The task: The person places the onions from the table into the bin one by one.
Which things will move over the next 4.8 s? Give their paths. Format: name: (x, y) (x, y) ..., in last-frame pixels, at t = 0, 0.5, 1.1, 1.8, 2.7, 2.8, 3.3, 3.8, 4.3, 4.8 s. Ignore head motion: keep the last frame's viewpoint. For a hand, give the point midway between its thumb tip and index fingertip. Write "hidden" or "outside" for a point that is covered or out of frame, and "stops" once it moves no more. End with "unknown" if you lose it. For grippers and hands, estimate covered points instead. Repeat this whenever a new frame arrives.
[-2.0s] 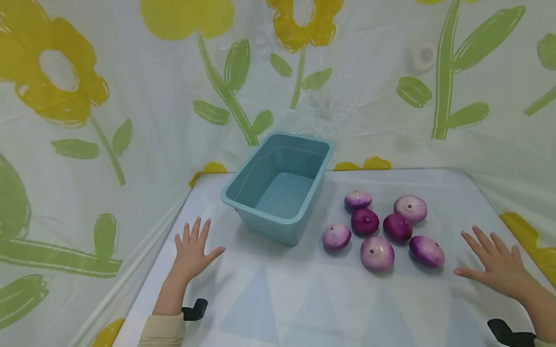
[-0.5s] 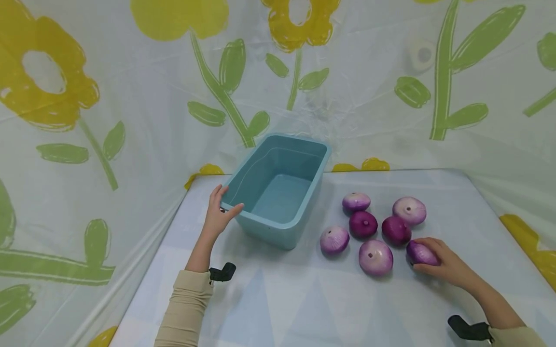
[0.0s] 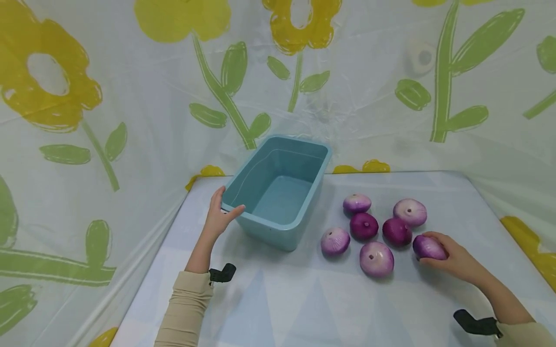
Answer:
purple onion: (429, 248) (425, 217) (392, 168) (320, 154) (290, 188) stops
large pale purple onion: (376, 259) (376, 259) (376, 259) (376, 259) (376, 259) (376, 259) (376, 259) (376, 261) (375, 262) (381, 238)
right hand: (422, 249) (419, 216) (386, 166) (313, 157) (336, 165) (343, 173) (369, 234) (372, 261) (371, 262) (377, 238)

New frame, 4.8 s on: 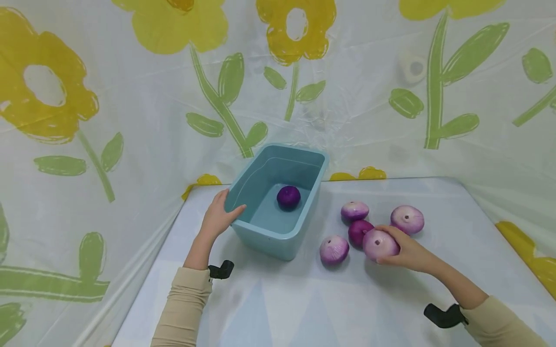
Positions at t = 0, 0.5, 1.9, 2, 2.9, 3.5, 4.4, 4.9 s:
large pale purple onion: (380, 245) (376, 208) (287, 188) (265, 226) stops
small pale purple onion: (334, 251) (334, 251) (334, 251) (334, 251) (334, 251) (333, 252) (338, 235) (344, 209)
right hand: (376, 245) (372, 205) (288, 169) (290, 170) (337, 227) (327, 251) (334, 238) (339, 209)

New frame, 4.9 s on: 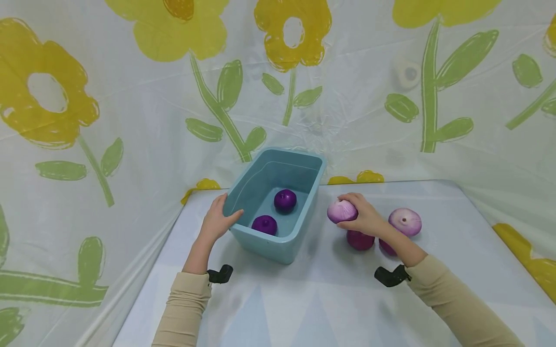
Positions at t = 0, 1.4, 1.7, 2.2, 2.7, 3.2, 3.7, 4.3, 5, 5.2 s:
small pale purple onion: (341, 212) (292, 170) (295, 214) stops
dark red onion: (361, 240) (361, 240) (361, 240) (361, 240) (361, 240) (361, 240) (360, 235) (357, 238) (361, 225) (363, 219)
right hand: (336, 212) (287, 169) (284, 168) (313, 164) (342, 182) (355, 215) (353, 235) (352, 238) (357, 226) (359, 219)

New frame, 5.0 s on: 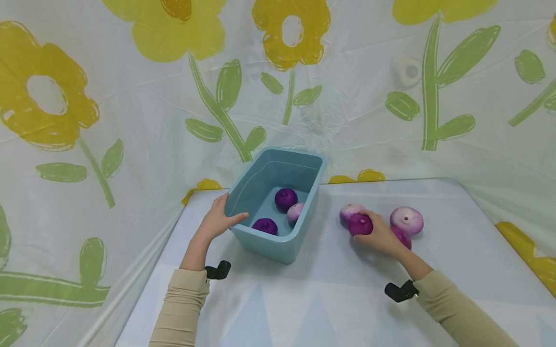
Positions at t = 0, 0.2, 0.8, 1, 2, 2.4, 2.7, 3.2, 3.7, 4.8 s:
dark red onion: (361, 225) (362, 218) (362, 193) (356, 181) (298, 164) (272, 183) (274, 193) stops
right hand: (357, 225) (359, 218) (358, 191) (352, 179) (292, 162) (274, 166) (279, 163) (311, 154) (361, 183) (388, 242)

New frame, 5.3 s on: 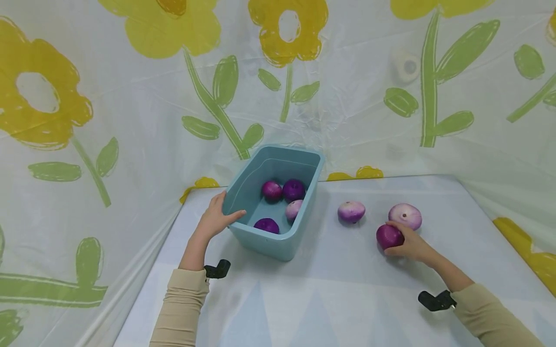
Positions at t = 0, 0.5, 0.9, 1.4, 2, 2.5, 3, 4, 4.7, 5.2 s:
dark red onion: (390, 237) (390, 227) (391, 221) (387, 210) (369, 184) (352, 171) (322, 165) (268, 216) stops
right hand: (385, 238) (386, 229) (385, 222) (382, 210) (365, 184) (349, 170) (319, 164) (281, 167) (323, 168) (346, 191)

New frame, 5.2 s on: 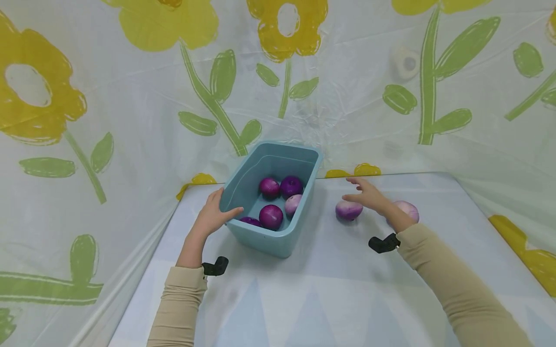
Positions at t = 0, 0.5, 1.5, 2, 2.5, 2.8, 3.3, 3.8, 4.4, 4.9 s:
flat purple and white onion: (348, 209) (348, 209) (347, 206) (350, 194) (349, 174) (346, 158) (325, 144) (294, 149) (266, 163) (260, 202)
right hand: (344, 188) (347, 204) (345, 205) (348, 192) (347, 171) (343, 157) (322, 143) (291, 147) (262, 163) (261, 165)

